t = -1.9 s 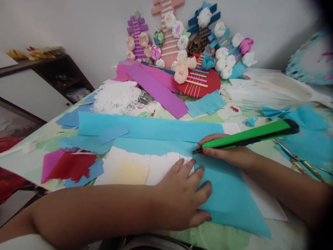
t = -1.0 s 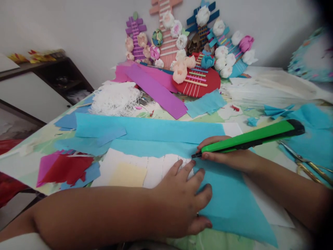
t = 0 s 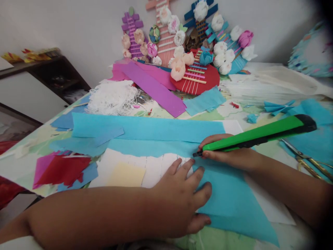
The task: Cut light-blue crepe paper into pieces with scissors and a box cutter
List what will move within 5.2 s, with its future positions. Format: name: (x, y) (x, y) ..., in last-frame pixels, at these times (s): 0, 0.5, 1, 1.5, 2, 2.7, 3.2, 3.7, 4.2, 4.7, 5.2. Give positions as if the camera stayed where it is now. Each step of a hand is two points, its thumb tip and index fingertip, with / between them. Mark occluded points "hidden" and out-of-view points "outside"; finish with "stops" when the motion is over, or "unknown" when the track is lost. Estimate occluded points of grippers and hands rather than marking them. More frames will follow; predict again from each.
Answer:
green and black box cutter: (257, 135) (258, 138) (255, 138) (259, 125) outside (197, 93) (311, 130) (260, 127) (252, 131) (255, 134) (259, 135)
left hand: (209, 223)/(211, 187) (209, 222)/(210, 186) (210, 222)/(210, 186) (210, 223)/(211, 187) (210, 224)/(211, 187) (224, 160)/(212, 159) (214, 159)/(207, 155) (208, 221)/(200, 198) (206, 219)/(200, 192) stops
right hand: (203, 154)/(198, 151) (202, 156)/(198, 153) (203, 156)/(198, 153) (211, 146)/(207, 143) (272, 123)/(267, 118) (211, 106)/(202, 142) (214, 168)/(210, 146) (211, 151)/(208, 145) (207, 156)/(204, 151) (206, 158)/(204, 154) (204, 159)/(202, 155)

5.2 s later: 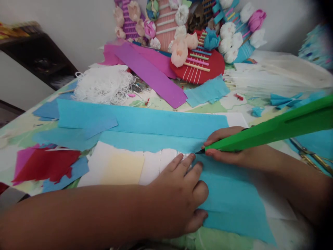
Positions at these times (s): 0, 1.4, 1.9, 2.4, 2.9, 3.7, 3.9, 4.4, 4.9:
green and black box cutter: (274, 128) (274, 121) (281, 129) (274, 134) (274, 123) (272, 130) (272, 136) (271, 135) (263, 132)
left hand: (204, 215)/(200, 188) (208, 216)/(207, 176) stops
right hand: (207, 154)/(205, 150) (217, 146)/(214, 144) (217, 154)/(213, 150) (215, 156)/(211, 152) (220, 149)/(216, 145) (219, 151)/(218, 147) (219, 154)/(217, 151) (219, 153)/(217, 149) (217, 152)/(214, 146)

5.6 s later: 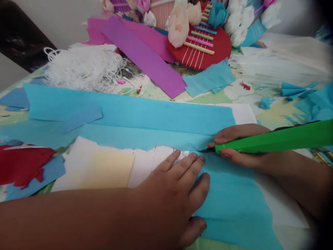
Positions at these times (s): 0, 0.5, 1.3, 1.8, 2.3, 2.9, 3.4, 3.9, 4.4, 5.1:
green and black box cutter: (282, 139) (301, 128) (326, 101) hidden hidden (281, 92) (289, 110) (323, 156) outside (306, 119)
left hand: (206, 225)/(208, 179) (207, 223)/(208, 179) (208, 228)/(208, 182) (208, 207)/(202, 189) (205, 201)/(198, 191) (202, 205)/(202, 186) (204, 199)/(192, 205) (221, 196)/(210, 183) (213, 224)/(196, 207) (206, 234)/(211, 189)
right hand: (219, 154)/(214, 148) (226, 151)/(222, 143) (254, 122)/(251, 121) outside/(317, 99) outside/(292, 121) (304, 86)/(241, 96) (267, 122)/(227, 116) (233, 214)/(204, 161) (236, 141)/(226, 131) (215, 144)/(219, 142)

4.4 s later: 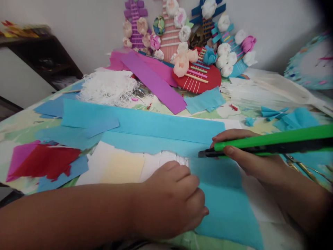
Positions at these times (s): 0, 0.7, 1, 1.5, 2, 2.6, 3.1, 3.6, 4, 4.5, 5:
green and black box cutter: (273, 143) (261, 133) (265, 133) (269, 126) (256, 137) (261, 134) (256, 140) (257, 140) (261, 128) (260, 124) (255, 146)
left hand: (206, 209)/(194, 200) (203, 225)/(207, 189) (203, 226)/(207, 187) (200, 228)/(209, 193) (199, 227)/(209, 193) (200, 224)/(207, 188) stops
right hand: (221, 147)/(215, 140) (208, 150)/(211, 149) (211, 145)/(210, 144) (211, 137)/(206, 134) (210, 143)/(212, 141) (205, 149)/(205, 148) (197, 154)/(202, 155) (200, 153)/(203, 157) (206, 150)/(211, 145) (225, 133)/(215, 142) (214, 148)/(205, 144)

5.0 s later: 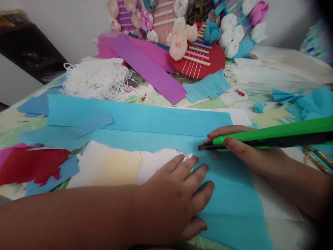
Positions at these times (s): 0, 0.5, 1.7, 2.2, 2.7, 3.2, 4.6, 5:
green and black box cutter: (274, 137) (268, 145) (269, 139) (276, 132) (279, 131) (285, 125) (289, 127) (294, 127)
right hand: (221, 141)/(209, 137) (215, 150)/(206, 145) (212, 149)/(205, 149) (212, 149)/(207, 147) (214, 150)/(206, 148) (219, 145)/(212, 144) (222, 147)/(215, 146) (225, 149)/(217, 147)

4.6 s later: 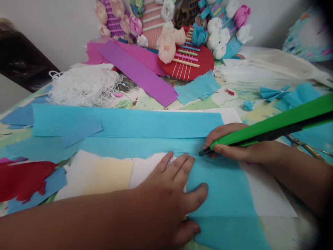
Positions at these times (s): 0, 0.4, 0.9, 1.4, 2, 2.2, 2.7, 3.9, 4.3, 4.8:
green and black box cutter: (273, 125) (277, 125) (283, 115) (319, 116) (291, 126) (285, 129) (281, 138) (289, 131) (288, 130) (291, 136)
left hand: (198, 230)/(207, 189) (198, 228)/(207, 188) (198, 230)/(207, 189) (203, 236)/(208, 184) (205, 244)/(208, 185) (204, 239)/(208, 184) unknown
right hand: (213, 149)/(207, 147) (216, 150)/(208, 148) (220, 145)/(213, 145) (256, 127)/(232, 118) (230, 143)/(221, 143) (229, 147)/(219, 146) (224, 151)/(217, 149) (233, 149)/(224, 149) (231, 149)/(223, 150) (230, 156)/(221, 153)

